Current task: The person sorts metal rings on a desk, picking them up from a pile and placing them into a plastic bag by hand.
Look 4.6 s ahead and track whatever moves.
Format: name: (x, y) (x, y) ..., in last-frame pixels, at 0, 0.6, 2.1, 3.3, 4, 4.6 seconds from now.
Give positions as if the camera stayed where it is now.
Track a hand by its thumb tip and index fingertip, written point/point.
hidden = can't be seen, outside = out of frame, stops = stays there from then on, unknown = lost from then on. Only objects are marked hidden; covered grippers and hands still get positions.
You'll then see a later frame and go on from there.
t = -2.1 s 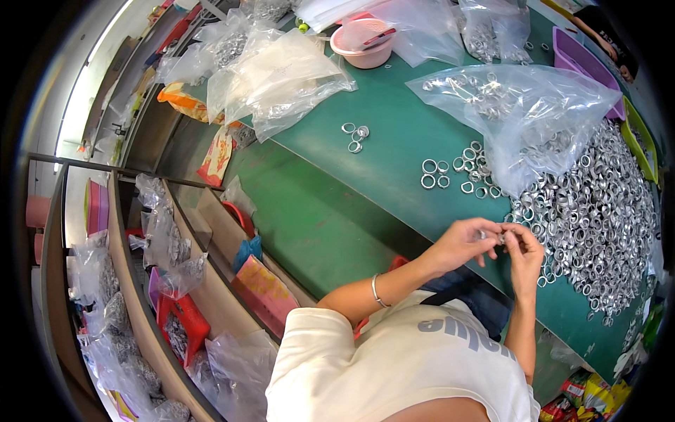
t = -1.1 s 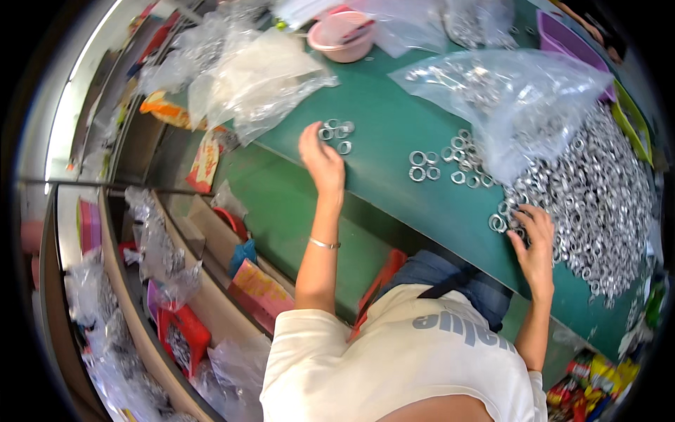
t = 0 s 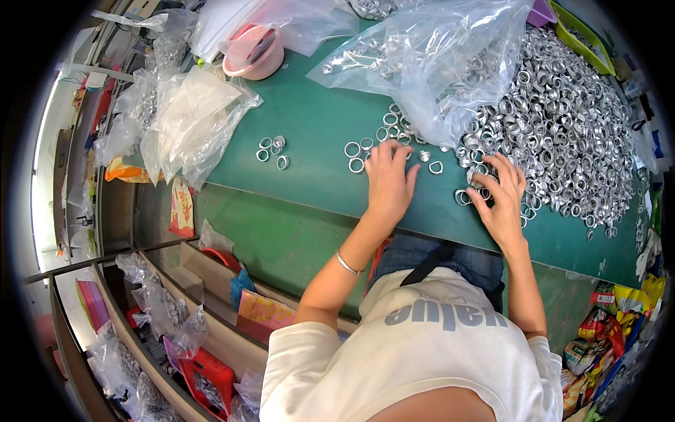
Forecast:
silver ring: hidden hidden hidden (383, 171) (398, 191) (400, 197)
left hand: (414, 169)/(411, 148) (399, 162)/(401, 152) (355, 164)/(348, 150) (382, 166)/(385, 157) (403, 185)/(405, 179) (407, 192)/(408, 183)
right hand: (471, 191)/(477, 177) (446, 163)/(450, 157) (441, 172)/(436, 154) (392, 174)/(385, 170) (415, 199)/(406, 188) (448, 189)/(439, 179)

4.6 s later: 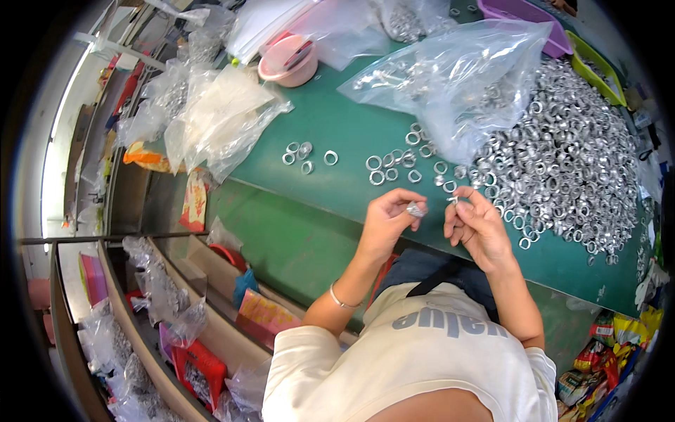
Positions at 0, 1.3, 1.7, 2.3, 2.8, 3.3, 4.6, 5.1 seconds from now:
silver ring: (415, 210) (309, 157) hidden hidden hidden hidden hidden hidden
silver ring: hidden hidden hidden hidden (423, 162) (388, 147) (453, 193) (520, 198)
left hand: (421, 206)/(423, 198) (317, 163)/(309, 154) (393, 171)/(385, 156) (396, 172)/(394, 166) (398, 170)/(395, 161) (343, 152)/(336, 135) (405, 182)/(411, 161) (443, 199)/(445, 169)
right hand: (459, 205)/(451, 197) (433, 195)/(430, 172) (432, 190)/(430, 177) (418, 176)/(417, 159) (419, 169)/(416, 150) (384, 153)/(379, 135) (449, 203)/(448, 186) (521, 203)/(516, 189)

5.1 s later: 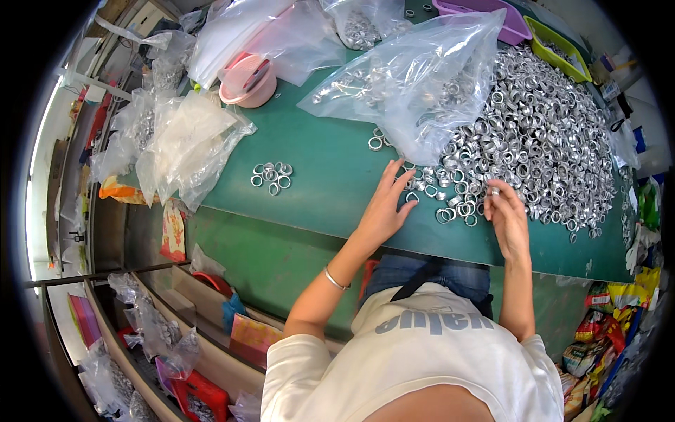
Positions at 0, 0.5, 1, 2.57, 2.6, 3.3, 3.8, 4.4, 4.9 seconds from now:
handful of silver rings: hidden hidden hidden hidden hidden hidden hidden (543, 219) (535, 201)
left hand: (414, 201)/(413, 172) (400, 188)/(399, 172) (450, 224)/(455, 196) (445, 215)/(450, 199) (441, 215)/(447, 199) (451, 193)/(455, 186) (473, 176)/(483, 164) (485, 177)/(493, 167) (482, 158)/(477, 146)
right hand: (493, 195)/(487, 182) (470, 179)/(469, 178) (528, 203)/(516, 209) (480, 221)/(486, 205) (481, 220)/(488, 205) (493, 197)/(502, 188) (495, 195)/(502, 184) (557, 198)/(547, 202) (530, 187)/(534, 190)

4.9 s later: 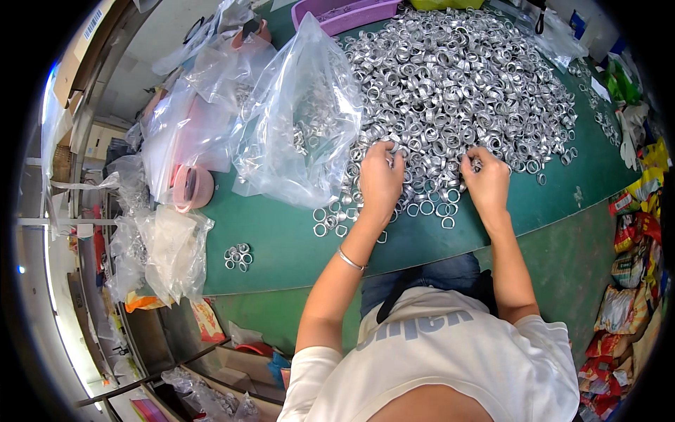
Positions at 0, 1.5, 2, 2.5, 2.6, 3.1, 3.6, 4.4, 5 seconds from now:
handful of silver rings: (477, 165) (500, 167) (479, 187) (415, 252) (414, 250) (417, 246) (404, 249) (389, 241) (396, 244)
left hand: (398, 155)/(389, 147) (451, 176)/(448, 165) (421, 199)/(430, 212) (410, 220)/(429, 214) (403, 224)/(421, 215) (405, 226)/(423, 217) (394, 230)/(406, 212) (364, 221)/(388, 203) (377, 223)/(399, 208)
right hand: (464, 155)/(470, 155) (507, 164)/(496, 138) (490, 170)/(474, 165) (402, 253)/(405, 244) (402, 251)/(405, 241) (424, 190)/(426, 184) (402, 198)/(405, 194) (392, 201)/(396, 197) (377, 174)/(381, 168)

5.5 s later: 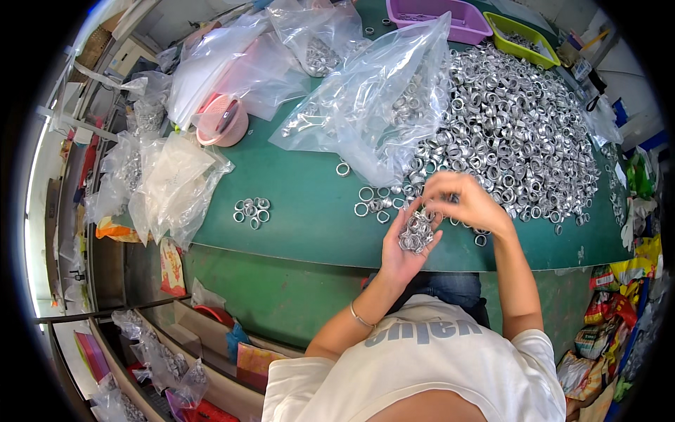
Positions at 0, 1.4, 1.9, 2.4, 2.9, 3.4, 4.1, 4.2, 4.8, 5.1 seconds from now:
handful of silver rings: (416, 233) (383, 243) (387, 238) (410, 225) (413, 219) (415, 214) (435, 214) (433, 213) (441, 212) (450, 212)
left hand: (403, 212)/(417, 197) (371, 226)/(375, 210) (374, 223)/(377, 206) (398, 214)/(402, 191) (431, 220)/(420, 192) (362, 230)/(361, 217) (306, 210)/(299, 198) (310, 218)/(303, 206) (294, 118)/(274, 104) (242, 74)/(222, 70)
right hand: (431, 201)/(427, 195) (423, 173)/(416, 166) (404, 125)/(403, 104) (415, 198)/(398, 183) (422, 206)/(400, 199) (422, 195)/(408, 187) (442, 194)/(430, 183) (442, 193)/(428, 184) (449, 193)/(437, 185) (459, 193)/(448, 185)

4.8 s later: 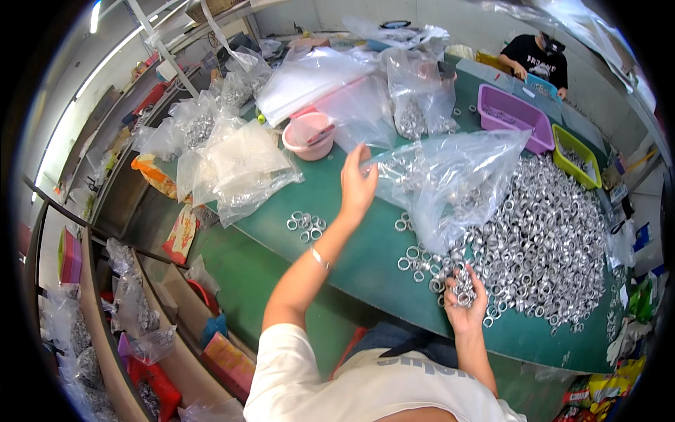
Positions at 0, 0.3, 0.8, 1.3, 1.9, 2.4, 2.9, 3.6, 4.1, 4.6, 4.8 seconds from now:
clear plastic bag: (361, 114) (356, 112) (363, 89) (423, 200) (451, 237) (432, 225) (430, 221) (409, 249) (399, 258) (392, 266) (415, 253)
handful of silver rings: (462, 288) (469, 290) (476, 290) (465, 301) (470, 311) (472, 311) (441, 326) (444, 315) (449, 314) (415, 263) (401, 242)
left hand: (373, 165)/(360, 146) (336, 103)/(320, 91) (343, 69)/(346, 67) (424, 252)/(441, 243) (447, 330)/(472, 308) (412, 301)/(434, 270) (409, 280)/(419, 277) (425, 280)/(427, 276) (423, 297)/(430, 293) (449, 313)/(458, 309) (446, 304)/(456, 300)
right hand: (474, 274)/(466, 265) (482, 276)/(475, 267) (488, 277)/(482, 268) (478, 286)/(470, 275) (477, 287)/(465, 280) (481, 293)/(467, 284) (446, 309)/(423, 303) (448, 299)/(435, 285) (456, 292)/(440, 279) (417, 270)/(400, 273) (406, 212)/(388, 215)

